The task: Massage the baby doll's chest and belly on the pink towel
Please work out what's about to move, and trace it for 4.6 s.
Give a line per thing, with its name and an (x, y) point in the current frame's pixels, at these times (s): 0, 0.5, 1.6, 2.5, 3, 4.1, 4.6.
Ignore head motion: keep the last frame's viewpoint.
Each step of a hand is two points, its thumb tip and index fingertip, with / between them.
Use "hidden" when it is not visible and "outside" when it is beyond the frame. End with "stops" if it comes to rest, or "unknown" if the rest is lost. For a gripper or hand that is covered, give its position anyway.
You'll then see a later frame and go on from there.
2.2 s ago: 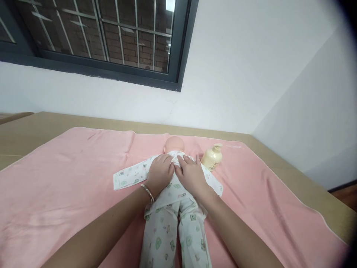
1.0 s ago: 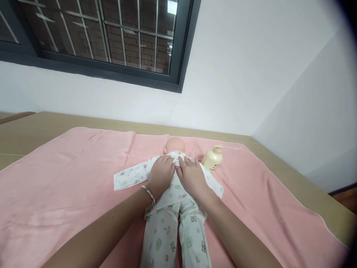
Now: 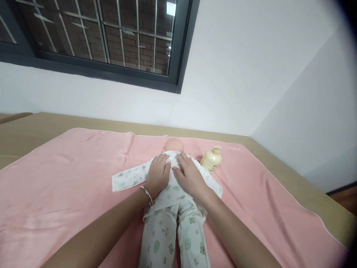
left hand: (169, 162)/(171, 157) (169, 162)/(171, 157) (195, 138)/(205, 142) (175, 152)/(184, 154) (161, 153)/(178, 153) unknown
right hand: (174, 167)/(175, 154) (175, 166)/(178, 151) (215, 149)/(213, 140) (217, 141)/(212, 150) (210, 149)/(207, 146) (158, 266)/(154, 200) (143, 254)/(133, 216)

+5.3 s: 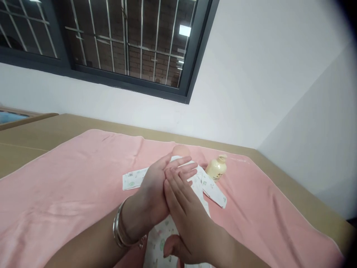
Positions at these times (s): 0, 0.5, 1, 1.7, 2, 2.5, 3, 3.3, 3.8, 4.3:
baby doll in white patterned pajamas: (167, 227) (178, 199) stops
left hand: (173, 155)/(191, 159) (178, 155)/(181, 156) (174, 158)/(178, 161) (175, 161)/(178, 163) (175, 163)/(177, 160) (176, 164)/(175, 161) (176, 164)/(178, 167) (176, 164)/(175, 167) (178, 165)/(180, 163) (178, 165)/(178, 162)
right hand: (157, 254)/(166, 183) (176, 174)/(170, 163) (177, 173)/(179, 162) (176, 174)/(174, 162) (183, 166)/(184, 159) (184, 166)/(188, 165) (183, 168)/(186, 161) (183, 171)/(190, 164) (182, 170)/(182, 160) (183, 167)/(187, 161)

